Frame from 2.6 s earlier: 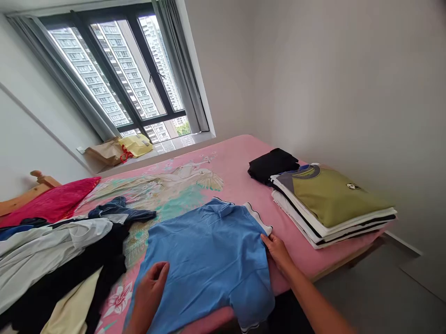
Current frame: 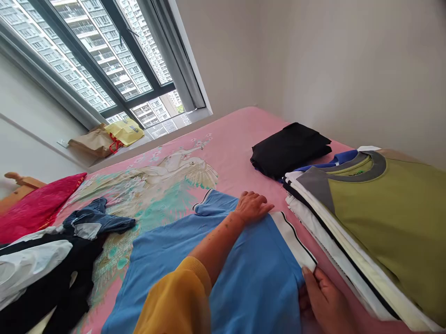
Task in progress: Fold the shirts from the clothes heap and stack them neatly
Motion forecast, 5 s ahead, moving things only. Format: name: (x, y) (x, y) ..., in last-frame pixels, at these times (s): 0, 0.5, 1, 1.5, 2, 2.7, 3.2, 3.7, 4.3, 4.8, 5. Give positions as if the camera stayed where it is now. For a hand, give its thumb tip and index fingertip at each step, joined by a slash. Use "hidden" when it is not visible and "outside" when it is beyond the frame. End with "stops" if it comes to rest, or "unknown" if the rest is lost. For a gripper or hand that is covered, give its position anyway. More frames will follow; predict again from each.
blue polo shirt with white striped collar: (220, 276) (219, 272) (210, 277) (186, 291) (195, 281) (195, 278) (188, 282) (204, 286) (192, 307) stops
left hand: (271, 205)/(265, 204) (212, 198)/(208, 195) (219, 202)/(218, 193) (157, 269)/(170, 262) (151, 240)/(154, 231) (147, 240)/(146, 241) (137, 238)/(138, 233) (162, 251)/(159, 237) (190, 278)/(192, 256) (158, 326)/(154, 296) (154, 323)/(153, 295)

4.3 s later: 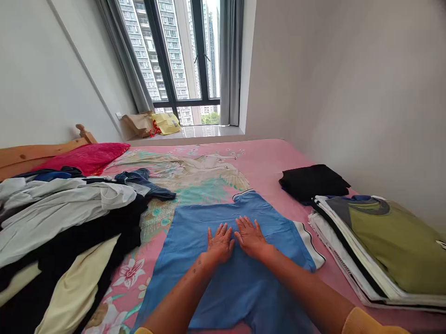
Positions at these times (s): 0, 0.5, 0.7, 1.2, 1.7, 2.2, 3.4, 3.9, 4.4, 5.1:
blue polo shirt with white striped collar: (233, 255) (233, 255) (233, 255) (233, 255) (233, 255) (233, 255) (240, 269) (243, 269) (231, 259) (231, 259)
left hand: (234, 239)/(233, 227) (200, 266)/(197, 246) (202, 261)/(199, 245) (178, 304)/(169, 281) (184, 315)/(186, 290) outside outside outside outside (167, 255)/(180, 242)
right hand: (237, 232)/(235, 220) (279, 243)/(278, 229) (277, 241)/(277, 228) (282, 271)/(282, 250) (265, 279)/(262, 262) outside outside outside outside (188, 270)/(186, 253)

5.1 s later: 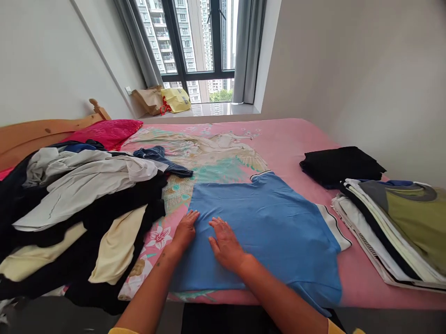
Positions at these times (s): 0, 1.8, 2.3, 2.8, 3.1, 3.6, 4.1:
blue polo shirt with white striped collar: (254, 232) (254, 232) (262, 235) (266, 238) (271, 249) (269, 252) (261, 241)
left hand: (191, 225)/(201, 214) (229, 250)/(226, 228) (248, 331)/(243, 307) (307, 324)/(309, 325) (314, 330)/outside (199, 314)/(204, 301) (175, 287)/(182, 272)
right hand: (213, 238)/(210, 223) (294, 250)/(291, 231) (355, 255)/(349, 262) unknown

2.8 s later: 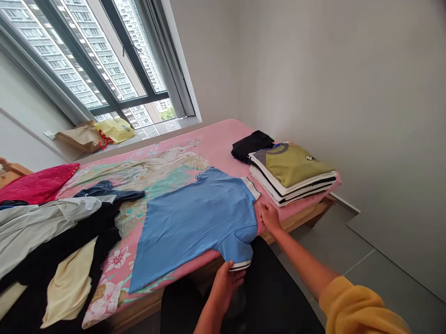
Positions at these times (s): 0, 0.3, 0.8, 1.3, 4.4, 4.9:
blue polo shirt with white striped collar: (197, 218) (196, 222) (197, 225) (195, 221) (191, 206) (192, 202)
left hand: (233, 259)/(238, 260) (233, 259)/(246, 263) (154, 296)/(158, 286) (137, 293)/(141, 278) unknown

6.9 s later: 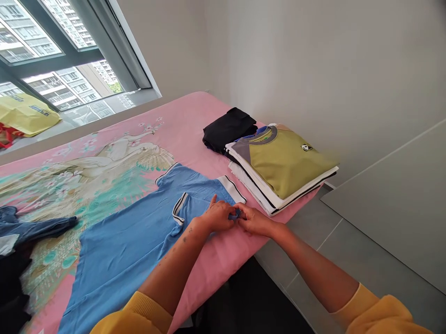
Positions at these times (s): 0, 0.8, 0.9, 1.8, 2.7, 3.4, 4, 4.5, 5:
blue polo shirt with white striped collar: (153, 241) (149, 240) (145, 238) (143, 246) (143, 246) (150, 247) (135, 254) (129, 276) (136, 269)
left hand: (230, 221)/(234, 220) (177, 249)/(172, 233) (169, 250)/(167, 235) (186, 238)/(177, 223) (111, 237)/(107, 228) (100, 237)/(105, 227) (80, 252)/(89, 248) (67, 298)/(87, 284) (89, 303)/(98, 281)
right hand: (240, 222)/(233, 214) (228, 220)/(235, 228) (229, 220)/(235, 228) (187, 222)/(186, 208) (171, 206)/(170, 196) (177, 180)/(169, 177) (178, 180)/(177, 181) (194, 211)/(192, 213) (190, 225)/(183, 225)

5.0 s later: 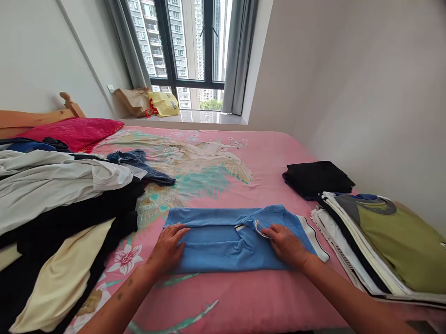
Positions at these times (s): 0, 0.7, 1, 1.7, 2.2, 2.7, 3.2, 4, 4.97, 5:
blue polo shirt with white striped collar: (233, 241) (239, 235) (238, 235) (243, 234) (239, 232) (236, 236) (238, 236) (238, 236) (241, 243) (241, 242)
left hand: (183, 241)/(191, 229) (253, 231)/(259, 227) (273, 248)/(275, 230) (283, 233)/(285, 232) (280, 234)/(286, 229) (288, 244)/(292, 240) (260, 218)/(265, 214) (203, 224)/(212, 216) (189, 225)/(196, 221) (197, 224)/(204, 220)
right hand: (274, 237)/(262, 232) (275, 231)/(269, 229) (300, 226)/(293, 224) (305, 234)/(295, 231) (271, 231)/(264, 224) (284, 219)/(278, 208) (275, 209)/(271, 200) (260, 216)/(260, 208) (252, 226)/(253, 214) (252, 226)/(254, 214)

